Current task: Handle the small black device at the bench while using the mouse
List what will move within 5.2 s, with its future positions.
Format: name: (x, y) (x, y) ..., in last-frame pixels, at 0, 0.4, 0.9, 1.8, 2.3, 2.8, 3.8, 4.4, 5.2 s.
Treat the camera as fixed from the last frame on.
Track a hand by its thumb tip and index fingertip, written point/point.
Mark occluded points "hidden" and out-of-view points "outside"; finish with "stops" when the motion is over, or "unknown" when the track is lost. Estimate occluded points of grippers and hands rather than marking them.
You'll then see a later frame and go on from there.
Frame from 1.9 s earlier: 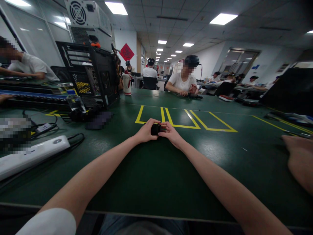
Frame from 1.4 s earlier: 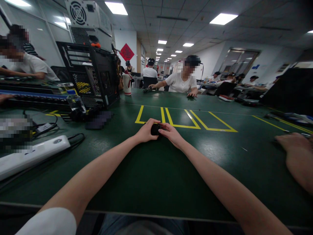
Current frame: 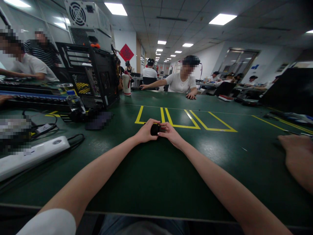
black computer mouse: (155, 130) (155, 130) (155, 130) (155, 130) (155, 130) (155, 130) (155, 130) (151, 128) (156, 168)
left hand: (157, 136)/(160, 123) (158, 136)/(160, 123) (158, 137)/(160, 123) (157, 136)/(160, 123) (158, 136)/(160, 123) (157, 136)/(160, 123) (157, 136)/(160, 123) (155, 132)/(154, 122) (154, 181)/(164, 154)
right hand: (159, 133)/(160, 125) (160, 131)/(160, 124) (160, 129)/(160, 125) (159, 133)/(160, 125) (160, 132)/(160, 125) (159, 131)/(160, 125) (161, 134)/(162, 126) (162, 138)/(162, 127) (160, 179)/(156, 156)

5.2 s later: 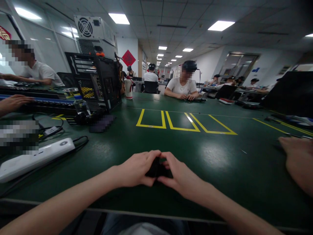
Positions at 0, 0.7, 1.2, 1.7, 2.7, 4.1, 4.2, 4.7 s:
black computer mouse: (156, 168) (110, 193) (89, 178) (74, 167) (155, 133) stops
left hand: (154, 181)/(164, 155) (114, 197)/(125, 181) unknown
right hand: (160, 179)/(156, 157) (174, 196)/(173, 178) unknown

